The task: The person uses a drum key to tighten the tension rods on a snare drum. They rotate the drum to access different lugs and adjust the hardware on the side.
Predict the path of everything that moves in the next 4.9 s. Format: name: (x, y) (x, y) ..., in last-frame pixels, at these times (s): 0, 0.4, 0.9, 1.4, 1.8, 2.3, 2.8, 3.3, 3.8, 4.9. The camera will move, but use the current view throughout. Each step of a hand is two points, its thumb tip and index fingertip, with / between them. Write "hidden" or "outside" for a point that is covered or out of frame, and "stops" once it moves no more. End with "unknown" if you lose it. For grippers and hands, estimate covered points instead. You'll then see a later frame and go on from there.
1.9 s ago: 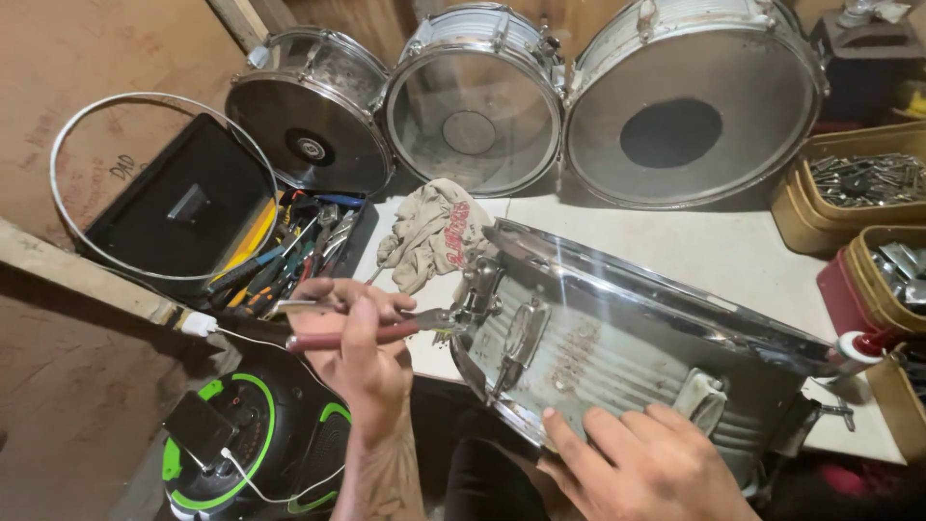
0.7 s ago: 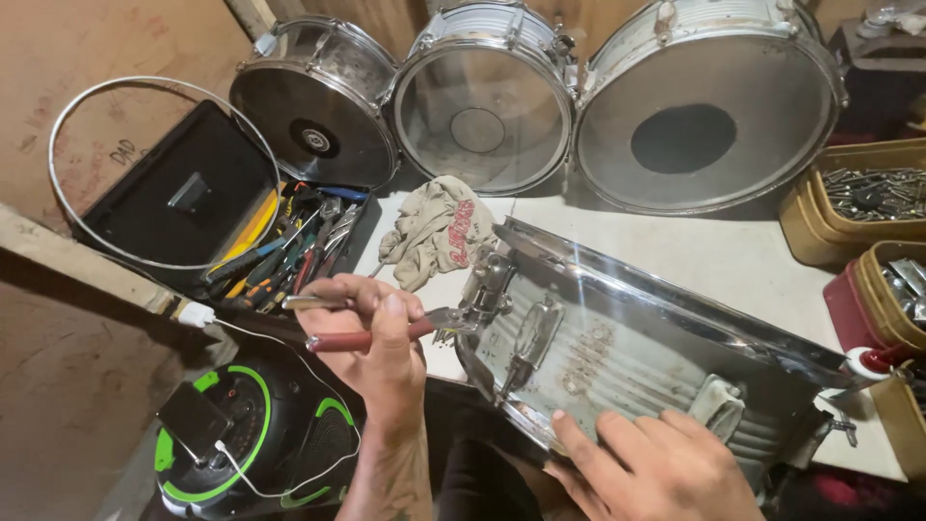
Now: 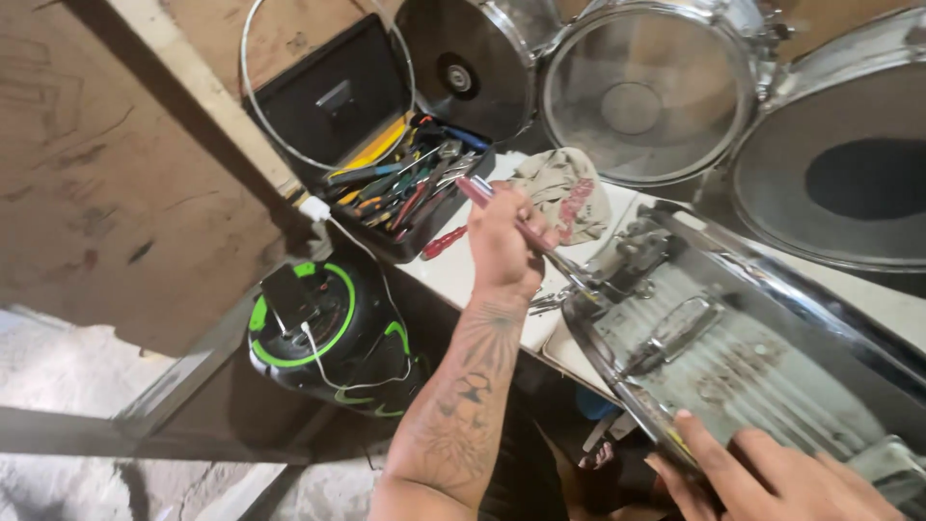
red-handled pliers: (538, 242) (506, 248) (521, 242) (519, 256) (514, 238) (520, 257) (521, 235) (519, 280) (514, 234) (518, 245)
ribbed metal snare drum with rust spots: (767, 369) (758, 363) (778, 395) (791, 388) (791, 387) (794, 387) (789, 389) (790, 390) stops
left hand: (524, 193)/(514, 203) (547, 221)/(507, 213) (511, 195)/(510, 213) (502, 214)/(484, 197) (497, 191)/(498, 206) (498, 215)/(487, 196) (512, 186)/(515, 200) (529, 250)/(489, 241) (492, 185)/(504, 181) (508, 202)/(520, 199)
right hand: (667, 450)/(692, 413) (669, 451)/(692, 409) (648, 456)/(674, 428) (645, 444)/(670, 414) (642, 439)/(668, 414) (644, 439)/(670, 414) (640, 441)/(668, 414) (643, 442)/(670, 414) (643, 444)/(669, 414) (649, 452)/(672, 424)

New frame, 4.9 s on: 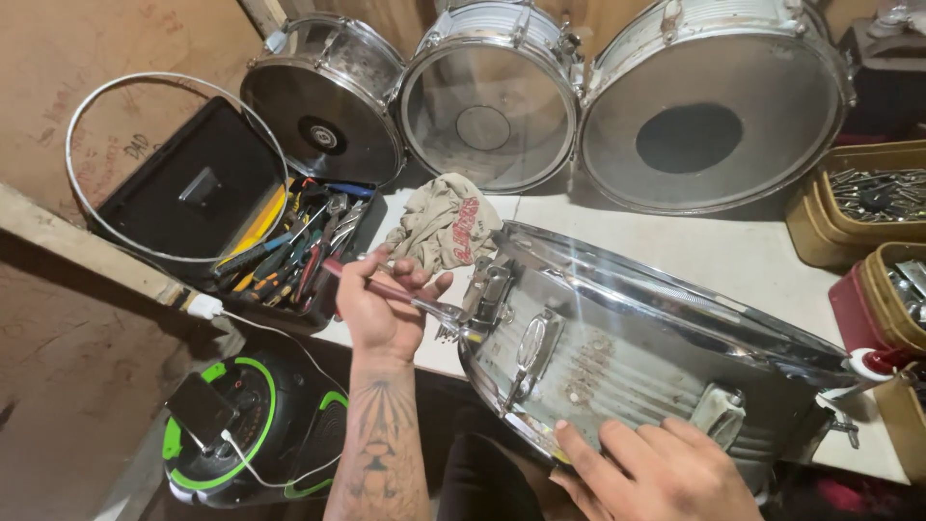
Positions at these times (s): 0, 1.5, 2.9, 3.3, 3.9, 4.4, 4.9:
red-handled pliers: (399, 294) (400, 308) (397, 309) (398, 335) (407, 289) (404, 317) (415, 330)
ribbed metal snare drum with rust spots: (651, 365) (654, 370) (654, 370) (654, 371) (654, 374) (667, 381) (675, 393)
left hand: (376, 257)/(387, 250) (365, 271)/(370, 283) (359, 268)/(365, 283) (376, 312)/(340, 291) (372, 241)/(393, 254) (392, 292)/(395, 279) (401, 314)/(417, 294)
right hand: (552, 462)/(565, 427) (556, 466)/(569, 430) (551, 461)/(566, 431) (551, 465)/(565, 429) (555, 469)/(568, 436) (585, 487)/(596, 457) (607, 505)/(618, 473)

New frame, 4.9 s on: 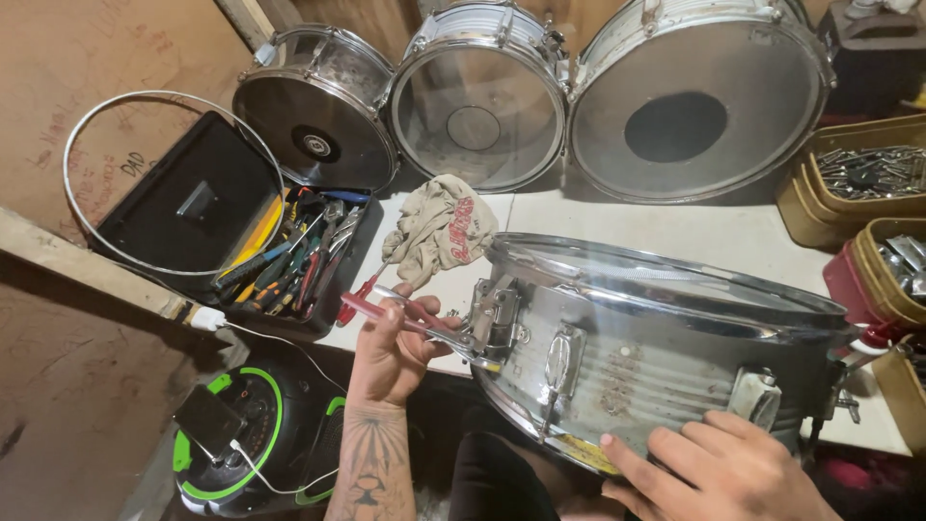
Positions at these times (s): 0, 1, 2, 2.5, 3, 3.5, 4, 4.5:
red-handled pliers: (412, 323) (412, 347) (413, 342) (413, 345) (408, 347) (404, 342) (406, 330) (409, 314)
left hand: (398, 308)/(413, 289) (400, 349)/(402, 315) (369, 322)/(399, 313) (380, 332)/(404, 315) (380, 331)/(387, 322) (375, 321)/(387, 314) (360, 297)/(398, 292) (397, 291)/(407, 268)
right hand: (603, 476)/(612, 444) (609, 487)/(616, 447) (613, 481)/(618, 448) (616, 485)/(621, 453) (603, 477)/(610, 442) (597, 477)/(609, 442) (581, 491)/(602, 437) (583, 470)/(598, 423)

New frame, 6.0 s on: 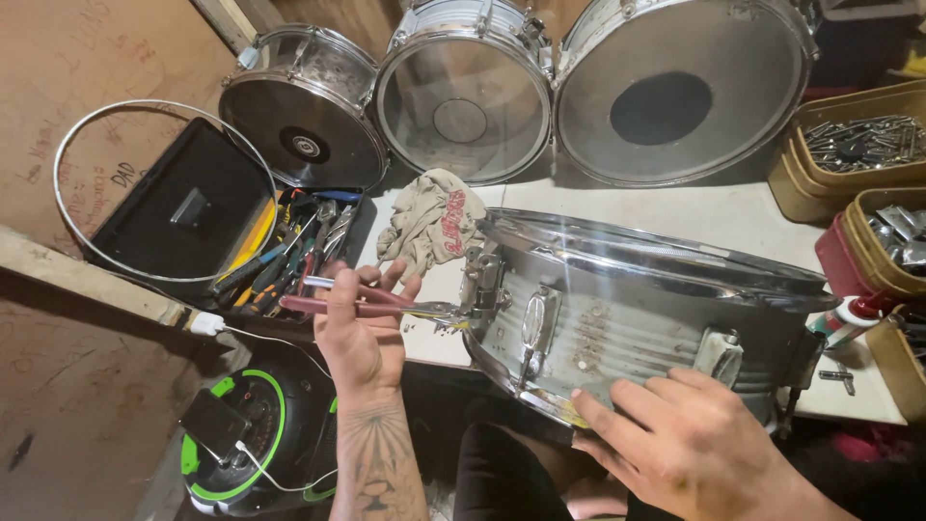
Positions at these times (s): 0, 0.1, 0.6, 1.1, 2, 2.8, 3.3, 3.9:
red-handled pliers: (373, 305) (377, 308) (389, 307) (387, 315) (380, 322) (396, 284) (393, 310) (389, 291)
left hand: (344, 273)/(344, 268) (343, 275)/(357, 282) (346, 271)/(373, 280) (366, 291)/(373, 296) (346, 291)/(341, 287) (365, 246)/(380, 263) (421, 266)/(373, 281) (380, 268)/(355, 273)
right hand: (572, 442)/(580, 401) (571, 445)/(579, 402) (574, 442)/(581, 405) (571, 455)/(585, 410) (568, 445)/(577, 405) (577, 423)/(582, 384) (556, 412)/(558, 374) (549, 418)/(554, 381)

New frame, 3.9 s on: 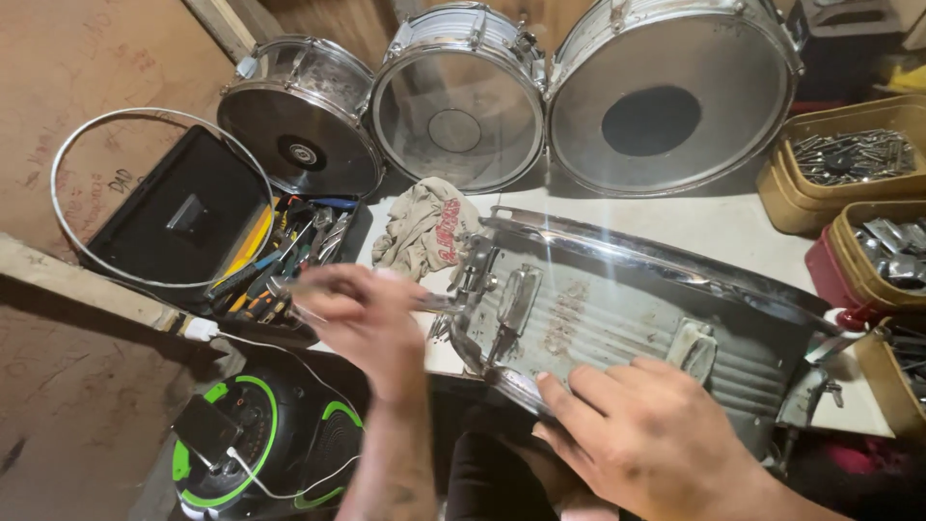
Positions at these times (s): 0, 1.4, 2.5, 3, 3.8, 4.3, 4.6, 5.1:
red-handled pliers: (383, 297) (389, 279) (373, 295) (378, 276) (378, 268) (406, 351) (380, 267) (368, 288)
left hand: (376, 273)/(350, 278) (356, 234)/(373, 254) (354, 278)/(360, 286) (356, 236)/(372, 253) (357, 228)/(370, 244) (430, 300)/(380, 300) (358, 226)/(371, 239) (373, 258)/(359, 268)

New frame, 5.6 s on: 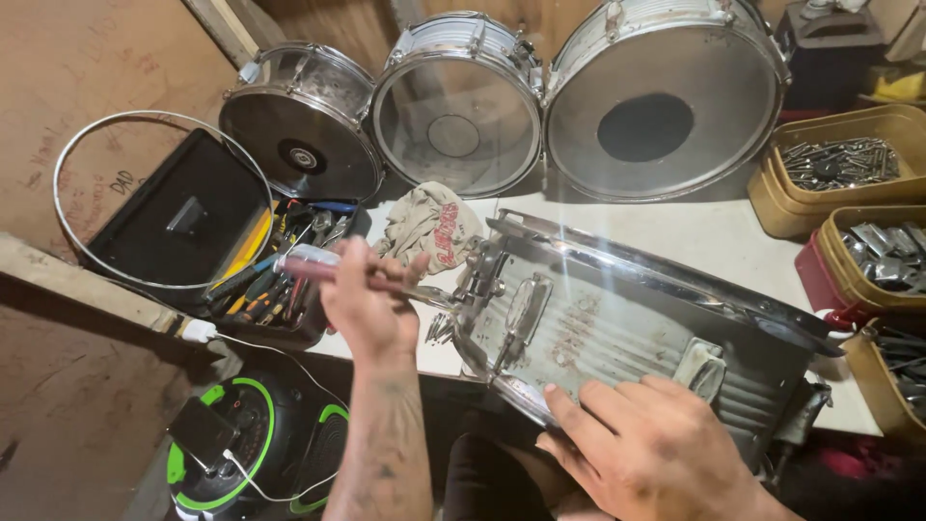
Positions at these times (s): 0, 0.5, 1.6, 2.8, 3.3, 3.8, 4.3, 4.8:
red-handled pliers: (370, 279) (380, 301) (404, 338) (387, 278) (401, 262) (399, 250) (395, 280) (449, 278)
ribbed metal snare drum with rust spots: (634, 337) (629, 337) (632, 343) (636, 328) (639, 317) (639, 320) (641, 311) (644, 315)
left hand: (360, 247)/(349, 247) (377, 279)/(363, 281) (449, 300)/(396, 299) (393, 255)/(270, 258) (409, 253)/(389, 221) (415, 245)/(307, 188) (427, 270)/(431, 267) (476, 279)/(448, 309)
right hand: (538, 436)/(550, 397) (531, 433)/(545, 394) (530, 439)/(540, 399) (533, 411)/(542, 374) (536, 396)/(546, 353) (541, 400)/(554, 362) stops

